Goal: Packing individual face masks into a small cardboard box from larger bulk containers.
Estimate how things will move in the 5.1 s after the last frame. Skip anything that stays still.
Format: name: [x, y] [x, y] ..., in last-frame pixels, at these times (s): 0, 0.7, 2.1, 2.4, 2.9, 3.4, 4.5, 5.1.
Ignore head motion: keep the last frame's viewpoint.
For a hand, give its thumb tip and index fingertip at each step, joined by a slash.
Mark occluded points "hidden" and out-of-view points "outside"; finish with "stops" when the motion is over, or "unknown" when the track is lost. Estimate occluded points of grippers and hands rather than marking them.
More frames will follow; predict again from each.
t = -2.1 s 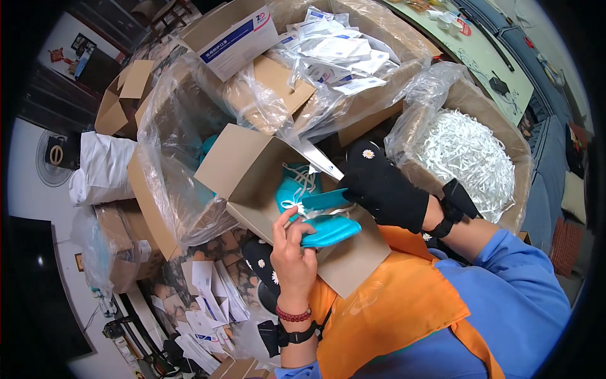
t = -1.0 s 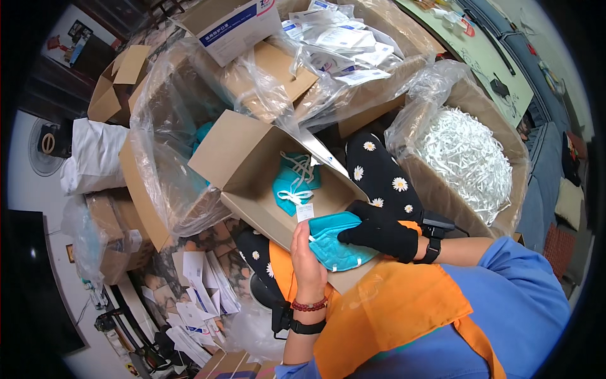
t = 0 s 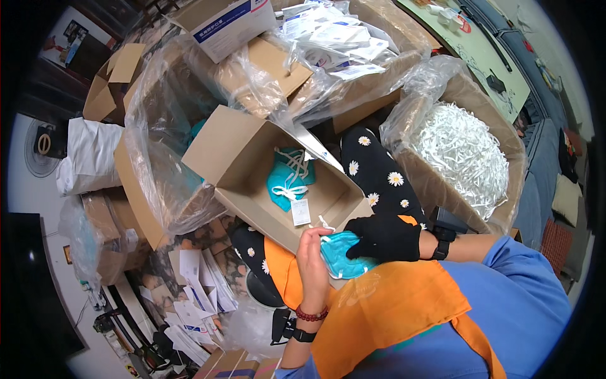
stack of teal face masks: [345, 255] [350, 218] [359, 179] [362, 188] [367, 156] [369, 158] [375, 132] [359, 158]
left hand: [317, 235]/[328, 232] [298, 239]/[294, 245] [302, 226]/[291, 212] [331, 213]/[325, 201] [329, 244]/[312, 219] [315, 211]/[326, 206] [294, 218]/[303, 241] [266, 215]/[284, 226]
right hand: [352, 258]/[350, 237] [351, 212]/[358, 202] [356, 162]/[355, 156] [360, 171]/[355, 160] [370, 133]/[362, 133] [370, 142]/[371, 136] [377, 111]/[377, 110] [360, 147]/[364, 135]

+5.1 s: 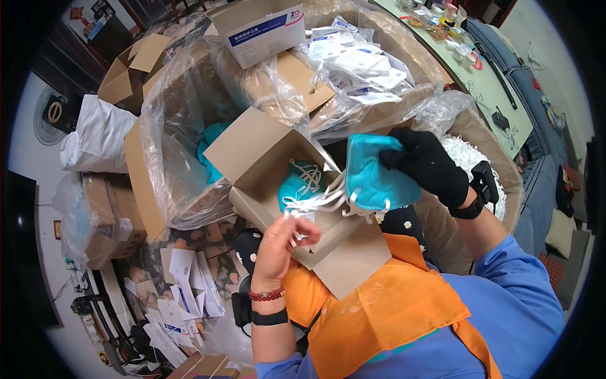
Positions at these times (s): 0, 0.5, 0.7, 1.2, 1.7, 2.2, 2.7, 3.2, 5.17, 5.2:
stack of teal face masks: [378, 173] [376, 185] [393, 157] [387, 160] [387, 156] [370, 189] [387, 171] [370, 226] [394, 140] [396, 137]
left hand: [283, 217]/[298, 230] [346, 212]/[344, 184] [319, 213]/[325, 224] [288, 216]/[302, 235] [304, 218]/[310, 212] [322, 205]/[322, 198] [321, 212]/[327, 209] [320, 211]/[326, 199] [329, 218]/[337, 229] [328, 218]/[336, 229]
right hand: [381, 163]/[384, 154] [374, 168]/[372, 160] [397, 137]/[396, 137] [388, 141]/[389, 138] [391, 139]/[391, 137] [374, 174]/[365, 155] [397, 156]/[385, 145] [376, 205]/[359, 199] [404, 124]/[387, 117] [409, 119]/[391, 110]

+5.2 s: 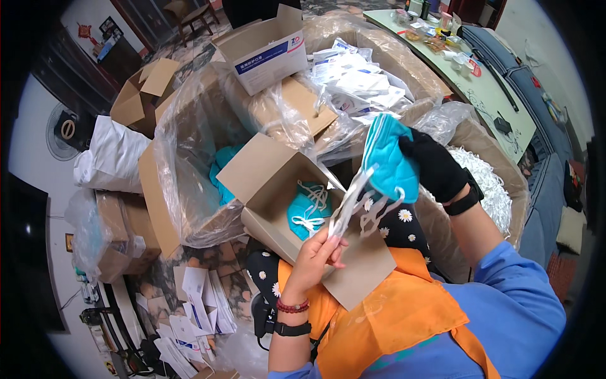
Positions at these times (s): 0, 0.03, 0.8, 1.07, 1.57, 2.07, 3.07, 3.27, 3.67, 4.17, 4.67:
stack of teal face masks: [391, 159] [393, 156] [374, 261] [364, 245] [439, 288] [373, 268] [373, 278] [364, 272] [442, 276] [440, 207] [420, 235]
left hand: [334, 236]/[342, 245] [333, 236]/[341, 245] [325, 253]/[325, 250] [334, 258]/[340, 261] [361, 319]/[361, 315] [362, 282]/[359, 281] [365, 284]/[363, 277] [368, 283]/[366, 275] [355, 318]/[356, 309] [249, 310]/[258, 318] [268, 329]/[267, 323]
right hand: [399, 143]/[384, 137] [403, 138]/[387, 130] [362, 260]/[343, 246] [367, 235]/[346, 229] [403, 288]/[401, 292] [373, 265]/[351, 251] [371, 277]/[346, 270] [364, 270]/[338, 259] [419, 283]/[392, 285] [432, 197]/[415, 186] [419, 203]/[407, 191]

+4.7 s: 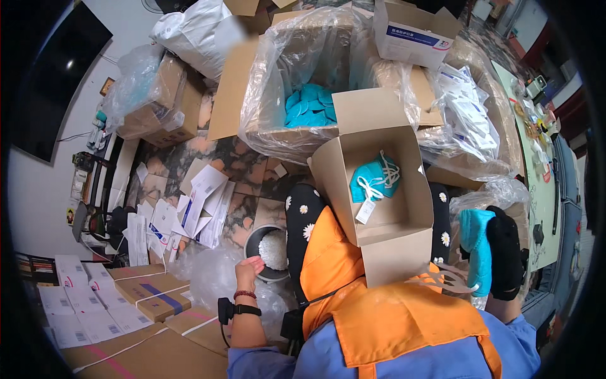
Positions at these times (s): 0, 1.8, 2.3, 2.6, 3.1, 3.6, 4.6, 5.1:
stack of teal face masks: [476, 250] [407, 287] [405, 275] [407, 258] [444, 295] [444, 271] [451, 309] [468, 213]
left hand: [255, 262]/[258, 256] [375, 270]/[368, 269] [388, 247]/[386, 243] [384, 265]/[390, 259] [378, 305]/[387, 300] [370, 284]/[373, 284] [363, 324]/[373, 314] [255, 255]/[260, 260]
right hand: [493, 223]/[484, 210] [425, 290]/[402, 273] [402, 283]/[382, 269] [417, 262]/[406, 236] [425, 311]/[413, 278] [439, 253]/[416, 250] [440, 305]/[425, 309] [487, 196]/[463, 179]

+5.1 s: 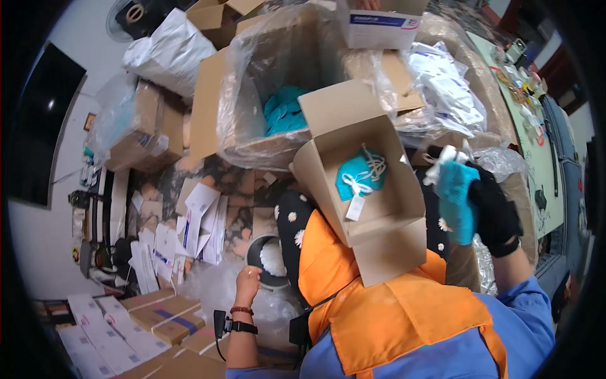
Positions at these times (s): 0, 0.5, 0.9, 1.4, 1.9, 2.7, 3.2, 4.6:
stack of teal face masks: [456, 201] [406, 189] [398, 205] [402, 207] [377, 231] [387, 238] [394, 247] [373, 224]
left hand: [254, 268]/[260, 272] [268, 275]/[258, 270] [338, 220]/[350, 225] [384, 212]/[388, 205] [377, 222]/[365, 207] [333, 201]/[331, 193] [392, 198]/[384, 205] [354, 168]/[356, 196]
right hand: [474, 182]/[448, 166] [420, 170]/[405, 170] [405, 193]/[412, 198] [416, 189]/[409, 193] [420, 203]/[424, 187] [400, 232]/[401, 218] [399, 228]/[399, 210] [403, 199]/[395, 188]

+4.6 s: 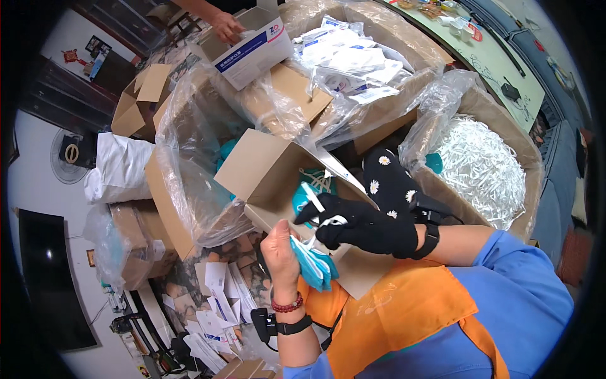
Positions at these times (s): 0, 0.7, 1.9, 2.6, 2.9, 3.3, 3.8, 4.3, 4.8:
stack of teal face masks: [313, 263] [304, 274] [322, 254] [300, 235] [228, 243] [196, 238] [173, 206] hidden hidden
bunch of white elastic straps: [323, 218] [319, 198] [333, 217] [321, 248] [380, 278] [501, 119] hidden hidden hidden
left hand: [279, 221]/[297, 239] [254, 231]/[290, 248] [302, 208]/[314, 220] [272, 189]/[286, 215] [202, 223]/[220, 236] [177, 225]/[191, 221] [172, 212]/[172, 212] [172, 199]/[176, 201] [269, 170]/[266, 165]
right hand: [321, 235]/[309, 229] [319, 212]/[313, 218] [324, 234]/[321, 224] [310, 269]/[309, 262] [359, 288]/[354, 280] [489, 119]/[485, 119] [502, 173]/[509, 164] [485, 154]/[486, 142] [450, 153]/[452, 153]

